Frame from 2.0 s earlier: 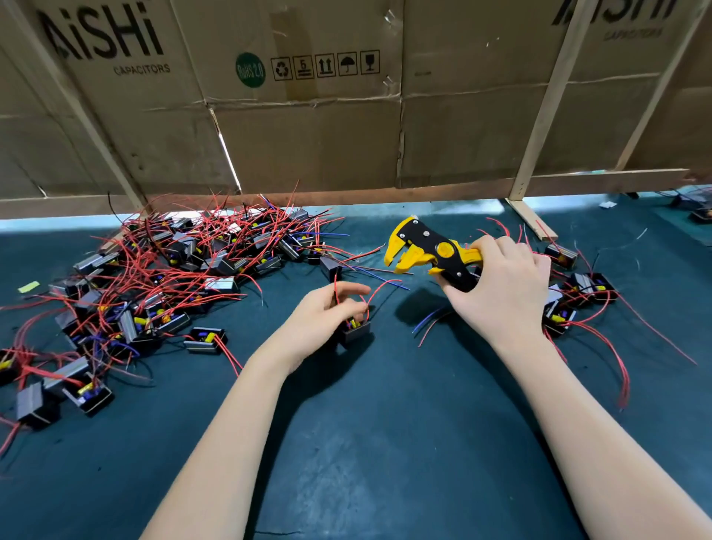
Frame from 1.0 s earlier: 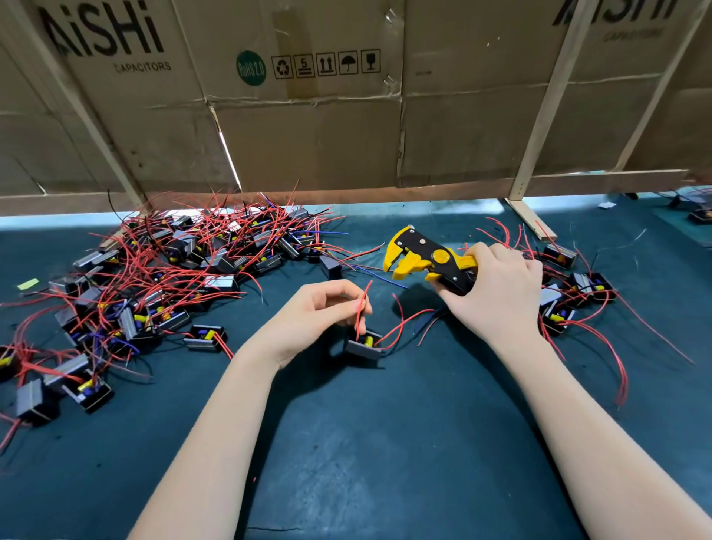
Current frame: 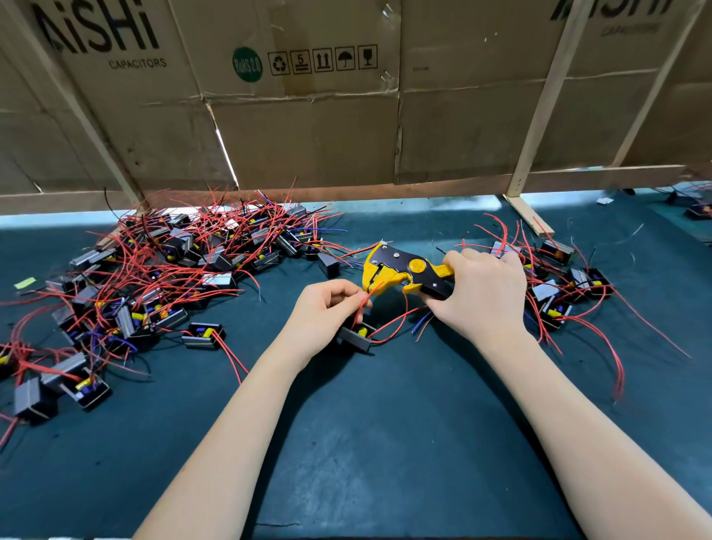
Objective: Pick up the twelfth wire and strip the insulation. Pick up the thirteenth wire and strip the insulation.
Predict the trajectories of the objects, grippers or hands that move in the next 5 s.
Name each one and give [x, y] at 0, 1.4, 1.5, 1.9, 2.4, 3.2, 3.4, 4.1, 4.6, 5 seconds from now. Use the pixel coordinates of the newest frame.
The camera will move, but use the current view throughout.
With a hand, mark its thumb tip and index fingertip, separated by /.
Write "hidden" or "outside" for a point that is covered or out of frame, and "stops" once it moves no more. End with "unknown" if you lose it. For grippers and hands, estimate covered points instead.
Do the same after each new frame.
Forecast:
yellow and black wire stripper: [409, 271] [409, 272] [408, 272] [410, 272] [420, 257] [442, 238] [440, 241] [397, 281] [453, 253] [436, 251]
black capacitor with red wires: [356, 336] [347, 333] [348, 333] [351, 334] [346, 332] [407, 324] [407, 324] [408, 321] [432, 297] [424, 301]
black capacitor with red wires: hidden hidden hidden hidden hidden hidden hidden hidden [328, 312] [336, 338]
left hand: [364, 293]/[370, 307] [349, 283]/[333, 314] [350, 284]/[334, 313] [354, 285]/[338, 315] [360, 278]/[344, 303] [241, 297]/[211, 277] [230, 295]/[223, 279] [345, 277]/[348, 262] [352, 309]/[351, 309] [362, 287]/[371, 298]
right hand: [418, 291]/[455, 287] [415, 292]/[451, 278] [415, 292]/[450, 279] [415, 290]/[451, 280] [422, 277]/[463, 264] [445, 259]/[479, 245] [443, 261]/[476, 247] [401, 299]/[430, 282] [457, 272]/[492, 258] [439, 272]/[474, 257]

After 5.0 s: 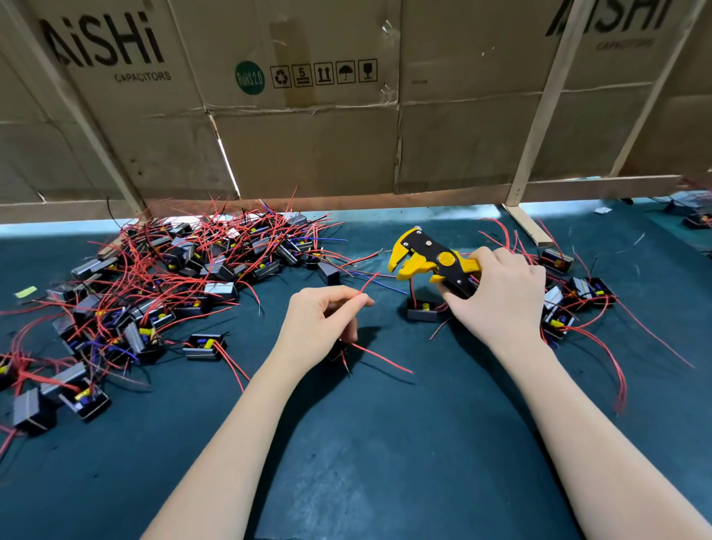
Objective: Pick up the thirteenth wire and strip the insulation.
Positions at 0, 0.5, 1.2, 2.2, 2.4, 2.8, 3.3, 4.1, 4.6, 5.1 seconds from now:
yellow and black wire stripper: [436, 261] [428, 264] [443, 256] [430, 270] [428, 269] [431, 270] [438, 259] [451, 249] stops
black capacitor with red wires: [336, 349] [337, 357] [336, 360] [337, 339] [336, 341] [335, 339] [342, 343] [388, 293] stops
black capacitor with red wires: [219, 288] [219, 288] [219, 288] [219, 288] [219, 288] [219, 288] [219, 288] hidden hidden [320, 286]
left hand: [362, 297]/[371, 309] [368, 300]/[377, 318] [385, 357]/[385, 348] [357, 295]/[360, 297] [357, 295]/[359, 298] [356, 293]/[358, 295] [371, 307]/[356, 302] [258, 288]/[263, 267] [219, 314]/[208, 289] [332, 306]/[327, 287]
right hand: [439, 282]/[474, 267] [437, 285]/[468, 270] [445, 279]/[481, 263] [437, 291]/[470, 275] [431, 290]/[465, 278] [432, 287]/[465, 287] [438, 281]/[474, 273] [446, 269]/[480, 262] stops

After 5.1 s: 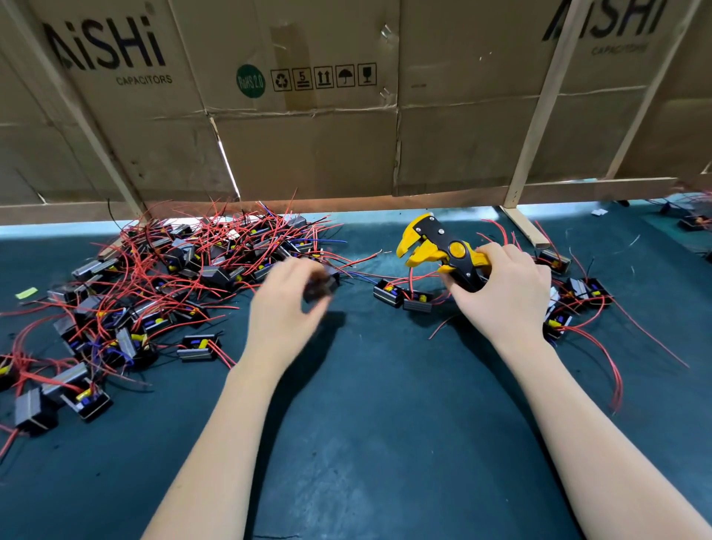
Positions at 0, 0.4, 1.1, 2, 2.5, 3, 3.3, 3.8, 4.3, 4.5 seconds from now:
yellow and black wire stripper: [447, 251] [446, 250] [431, 268] [420, 274] [424, 268] [419, 275] [420, 271] [457, 245] [437, 256] [377, 298]
black capacitor with red wires: [320, 286] [339, 315] [348, 325] [347, 325] [349, 322] [348, 324] [348, 322] [423, 299] [397, 317] hidden
left hand: [331, 306]/[326, 287] [361, 315]/[353, 309] [359, 306]/[361, 308] [361, 312]/[362, 317] [370, 309]/[365, 324] [369, 312]/[361, 329] [370, 311]/[363, 324] [386, 332]/[412, 282] [220, 305]/[213, 265] [220, 302]/[222, 284]
right hand: [444, 271]/[477, 261] [445, 272]/[477, 259] [451, 293]/[476, 272] [435, 297]/[462, 292] [439, 290]/[469, 273] [428, 293]/[459, 286] [430, 293]/[458, 284] [452, 266]/[489, 259] [436, 277]/[465, 266] [381, 319]/[401, 294]

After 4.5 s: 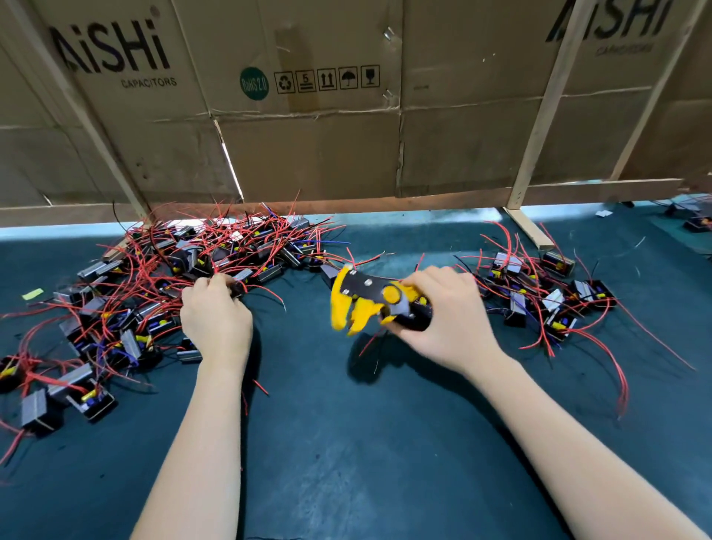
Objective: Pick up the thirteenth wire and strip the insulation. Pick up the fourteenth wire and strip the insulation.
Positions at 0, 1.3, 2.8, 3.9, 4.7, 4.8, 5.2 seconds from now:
yellow and black wire stripper: [380, 299] [454, 253] [420, 275] stops
black capacitor with red wires: [231, 286] [371, 322] [331, 312] hidden hidden hidden hidden
left hand: [224, 303]/[226, 286] [357, 323]/[376, 305] [364, 297]/[358, 315] [356, 294]/[346, 326] [357, 289]/[347, 313] stops
right hand: [384, 321]/[405, 296] [434, 258]/[427, 271] [425, 294]/[454, 291] [424, 297]/[454, 283] [422, 295]/[452, 290] [423, 296]/[453, 295] [426, 295]/[454, 300]

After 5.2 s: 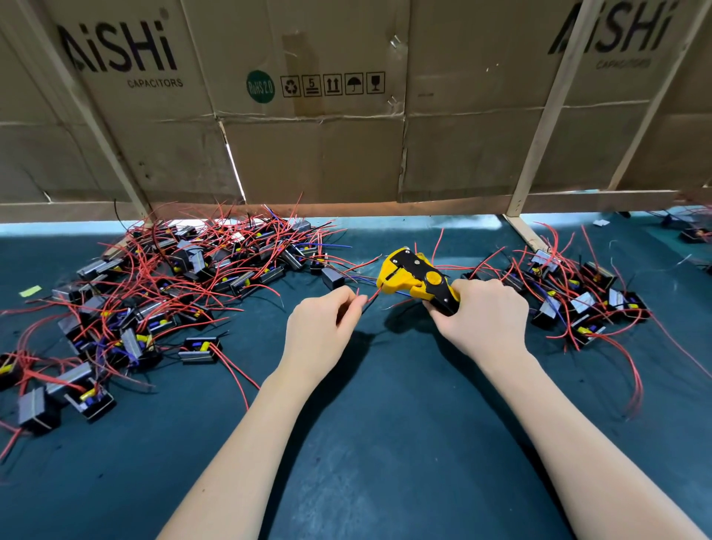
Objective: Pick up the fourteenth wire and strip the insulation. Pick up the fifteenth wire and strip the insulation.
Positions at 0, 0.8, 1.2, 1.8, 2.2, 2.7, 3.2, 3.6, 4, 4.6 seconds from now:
yellow and black wire stripper: [422, 279] [468, 242] [380, 324] [459, 270] [433, 272] [437, 263] [417, 279] [419, 280] [420, 282] [435, 278]
black capacitor with red wires: hidden hidden hidden [350, 321] [348, 327] [339, 333] [346, 351] [347, 355] [346, 355] [373, 324]
left hand: [362, 294]/[350, 316] [290, 282]/[282, 251] [255, 301]/[237, 285] [353, 319]/[343, 304] [360, 309]/[360, 308] [349, 295]/[352, 308] [360, 305]/[359, 321] [360, 309]/[358, 325] [361, 308]/[357, 325] [350, 331]/[379, 321]
right hand: [427, 300]/[455, 305] [454, 263]/[478, 276] [384, 354]/[397, 337] [465, 296]/[476, 287] [407, 304]/[401, 290] [418, 287]/[442, 304] [431, 308]/[463, 291] [431, 305]/[465, 295] [428, 304]/[461, 298] [441, 297]/[473, 288]

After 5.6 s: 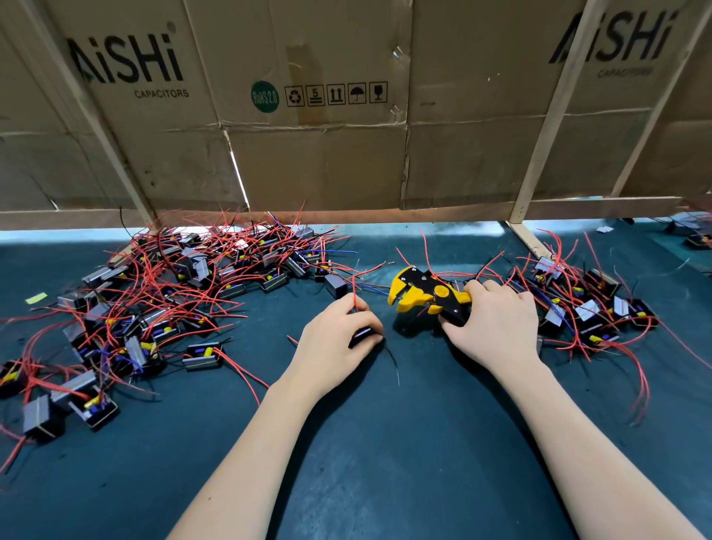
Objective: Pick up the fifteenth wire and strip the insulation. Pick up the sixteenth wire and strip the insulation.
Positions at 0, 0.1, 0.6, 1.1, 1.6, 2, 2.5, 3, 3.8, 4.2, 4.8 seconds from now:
yellow and black wire stripper: [431, 296] [430, 295] [427, 293] [423, 287] [426, 290] [436, 284] [470, 254] [414, 306] [463, 255] [451, 268] [439, 288]
black capacitor with red wires: [362, 335] [358, 333] [362, 335] [363, 343] [364, 343] [356, 330] [437, 327] hidden hidden hidden hidden
black capacitor with long red wires: [202, 356] [202, 356] [202, 356] [202, 356] [202, 356] [202, 356] [202, 356] [265, 345] [361, 328] [379, 348] [360, 351]
left hand: [380, 334]/[383, 333] [378, 327]/[377, 326] [370, 318]/[368, 322] [364, 324]/[364, 327] [368, 328]/[368, 330] [368, 327]/[367, 328] [329, 293]/[323, 262] [266, 305]/[258, 313] [368, 314]/[339, 330] [376, 335]/[374, 327] [371, 312]/[372, 318]
right hand: [442, 315]/[469, 302] [442, 314]/[469, 300] [440, 317]/[469, 303] [437, 310]/[465, 301] [431, 308]/[462, 312] [436, 302]/[474, 296] [457, 278]/[490, 285] [421, 323]/[448, 310] [453, 274]/[484, 276] [447, 289]/[482, 290] [441, 305]/[473, 298]

